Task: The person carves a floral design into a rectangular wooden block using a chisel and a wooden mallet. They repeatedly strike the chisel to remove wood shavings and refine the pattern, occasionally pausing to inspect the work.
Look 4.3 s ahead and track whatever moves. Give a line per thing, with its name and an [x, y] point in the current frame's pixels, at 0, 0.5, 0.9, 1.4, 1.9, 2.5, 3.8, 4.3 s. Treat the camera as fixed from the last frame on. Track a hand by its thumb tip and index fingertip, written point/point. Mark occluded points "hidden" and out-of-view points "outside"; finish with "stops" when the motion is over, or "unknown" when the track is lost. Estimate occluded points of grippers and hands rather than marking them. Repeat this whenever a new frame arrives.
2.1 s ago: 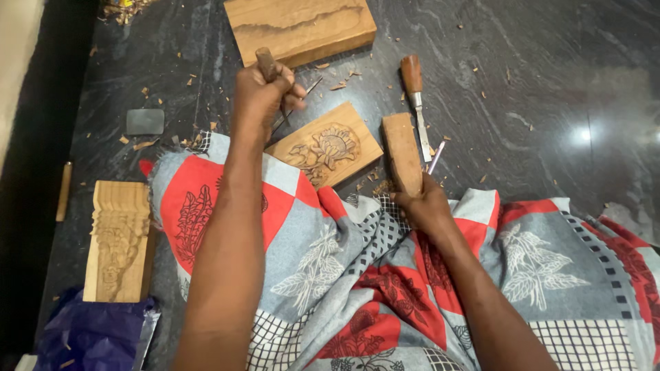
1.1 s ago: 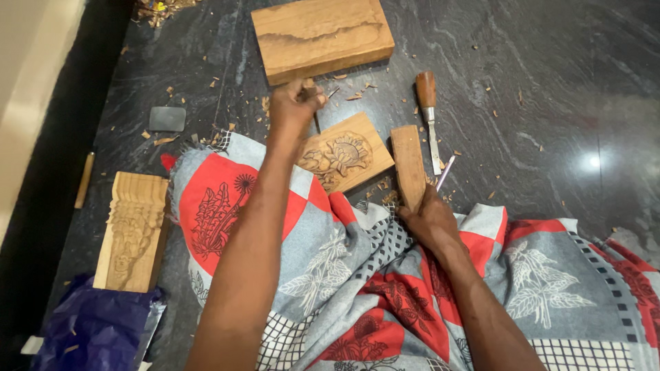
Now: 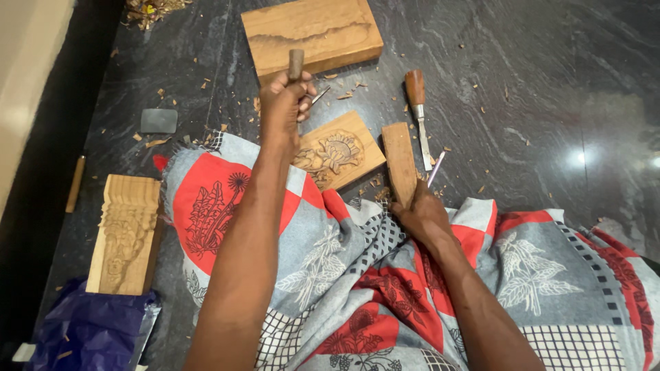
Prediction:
small chisel with dark wooden handle: [295, 83] [293, 88] [292, 90] [339, 108] [344, 117] [344, 114] [322, 92] [305, 89]
left hand: [306, 83]/[309, 75] [306, 71]/[306, 71] [298, 69]/[302, 69] [350, 96]/[351, 91] [350, 122]/[346, 121] [348, 127]/[349, 132] [328, 81]/[327, 71] [317, 82]/[310, 71]

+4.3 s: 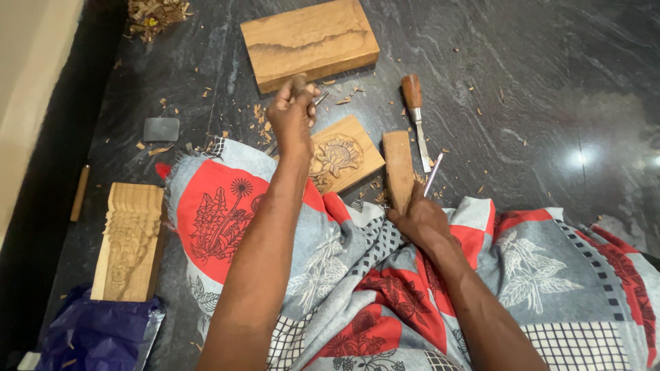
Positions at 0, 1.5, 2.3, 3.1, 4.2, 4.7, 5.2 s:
small chisel with dark wooden handle: [301, 96] [302, 101] [302, 102] [303, 101] [279, 99] [256, 81] [258, 81]
light purple pencil: [433, 174] [433, 174] [433, 174] [433, 174] [431, 183] [412, 135] [382, 161]
left hand: [312, 88]/[306, 78] [307, 86]/[311, 89] [307, 86]/[312, 91] [309, 88]/[313, 91] [282, 83]/[283, 81] [249, 59]/[253, 58] [254, 58]/[259, 58]
right hand: [389, 213]/[416, 181] [389, 214]/[413, 187] [390, 214]/[414, 189] [389, 213]/[417, 182] [430, 199]/[448, 198] [397, 144]/[396, 143] [366, 158]/[369, 156]

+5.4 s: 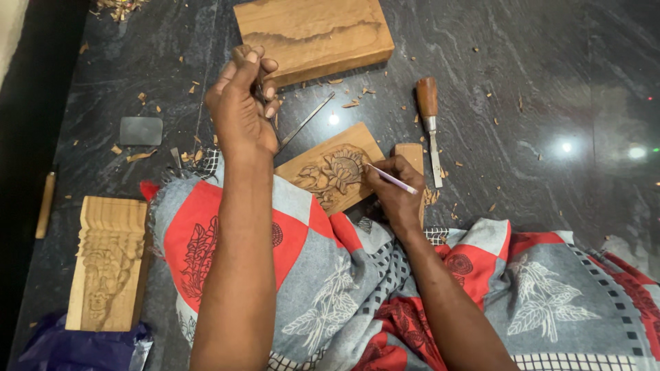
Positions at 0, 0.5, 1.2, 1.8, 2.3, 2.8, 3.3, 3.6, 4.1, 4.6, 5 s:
small chisel with dark wooden handle: [255, 80] [258, 80] [262, 82] [263, 84] [267, 83] [267, 89] [266, 103] [264, 106] [260, 110] [269, 110] [271, 109]
light purple pencil: [391, 178] [392, 180] [389, 180] [394, 178] [389, 177] [424, 165] [439, 200] [414, 194] [418, 183] [430, 171] [425, 166]
left hand: [250, 52]/[255, 51] [255, 52]/[261, 50] [259, 54]/[264, 52] [262, 56]/[266, 55] [267, 57]/[272, 53] [265, 59]/[271, 56] [263, 67]/[266, 65] [264, 68]/[266, 66] [261, 68]/[262, 67] [265, 69]/[267, 69] [266, 69]/[269, 67]
right hand: [369, 168]/[373, 169] [370, 167]/[372, 168] [367, 171]/[368, 169] [371, 164]/[372, 166] [369, 168]/[368, 167] [404, 150]/[407, 152] [412, 184]/[413, 184] [392, 186]/[392, 184] [395, 180]/[398, 177] [411, 173]/[408, 174] [413, 169]/[413, 175]

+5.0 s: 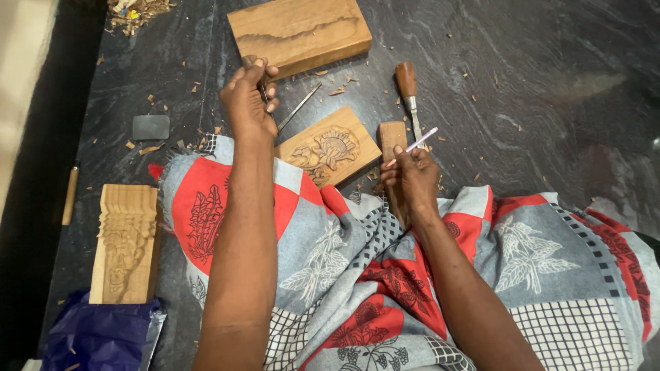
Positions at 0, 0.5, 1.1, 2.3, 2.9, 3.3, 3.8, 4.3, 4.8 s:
small chisel with dark wooden handle: [259, 82] [261, 81] [256, 79] [355, 108] [486, 145] [493, 148] stops
light purple pencil: [411, 147] [416, 150] [458, 143] [460, 162] stops
wooden block with carved flower: [322, 153] [322, 153] [322, 153] [322, 153] [322, 153] [326, 156] [368, 67] [372, 143] [377, 160]
left hand: [259, 63]/[262, 61] [261, 61]/[262, 60] [256, 59]/[259, 58] [374, 100]/[376, 91] [288, 85]/[275, 79] [345, 188]/[322, 114] [393, 65]/outside [299, 101]/[303, 89] [282, 115]/[302, 116]
right hand: [399, 149]/[401, 156] [403, 149]/[401, 154] [449, 161]/[459, 161] [383, 162]/[398, 136] [488, 142]/[496, 143] [483, 138]/[500, 132] [405, 150]/[430, 105] [399, 203]/[427, 132] [400, 212]/[425, 155]

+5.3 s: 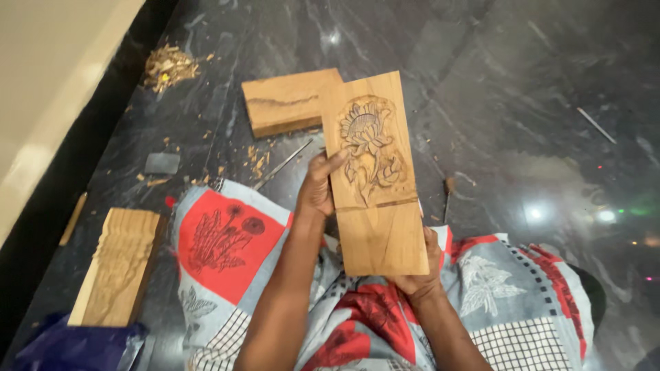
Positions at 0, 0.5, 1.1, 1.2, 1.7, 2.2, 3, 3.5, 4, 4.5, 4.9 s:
wooden mallet: [374, 221] [374, 221] [374, 221] [374, 221] [374, 221] [374, 221] [374, 221] [374, 221] [374, 221] [384, 214] [397, 209]
wooden block with carved flower: [374, 175] [372, 183] [376, 186] [377, 185] [383, 186] [392, 186] [396, 185] [407, 178] [412, 166] [313, 159] [305, 205]
left hand: [342, 155]/[354, 143] [335, 145]/[351, 145] [332, 143]/[353, 143] [333, 142]/[355, 142] [339, 143]/[363, 143] [350, 145]/[370, 151] [344, 137]/[377, 143] [395, 166]/[380, 160] [407, 150]/[376, 141] [327, 147]/[310, 131] [325, 191]/[303, 179]
right hand: [426, 234]/[394, 219] [393, 238]/[380, 216] [396, 241]/[381, 220] [397, 241]/[381, 221] [401, 242]/[383, 225] [407, 244]/[387, 222] [407, 243]/[386, 221] [401, 239]/[387, 213] [386, 235]/[380, 221] [376, 239]/[401, 216] [392, 228]/[413, 212]

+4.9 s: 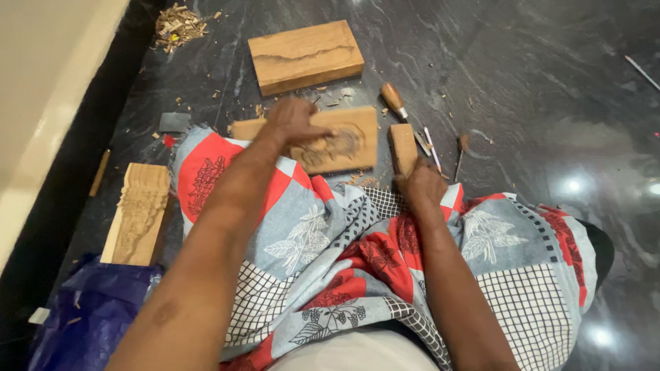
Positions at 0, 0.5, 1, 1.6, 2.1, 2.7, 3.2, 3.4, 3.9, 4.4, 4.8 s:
small chisel with dark wooden handle: [461, 154] [461, 154] [461, 154] [434, 148] [451, 155] [338, 71] [346, 99] [348, 106] [352, 107] [347, 109] [346, 110]
wooden mallet: [404, 157] [403, 150] [406, 141] [394, 114] [394, 114] [394, 114] [394, 114] [392, 118] [405, 84] [410, 70] [409, 75]
wooden block with carved flower: [307, 142] [320, 156] [334, 149] [333, 129] stops
left hand: [330, 134]/[309, 122] [342, 190]/[333, 130] [337, 166]/[330, 136] [316, 71]/[318, 75] [332, 73]/[330, 75] [344, 72]/[351, 75] [350, 101]/[348, 98] [354, 110]/[350, 106] [354, 114]/[354, 108] [350, 111]/[351, 109] [349, 109]/[347, 110]
right hand: [398, 176]/[420, 160] [403, 171]/[421, 160] [408, 172]/[424, 168] [428, 155]/[430, 152] [453, 144]/[455, 168] [348, 84]/[346, 89] [411, 156]/[433, 145] [399, 162]/[422, 152] [411, 139]/[423, 125] [419, 124]/[426, 116] [419, 126]/[426, 121]

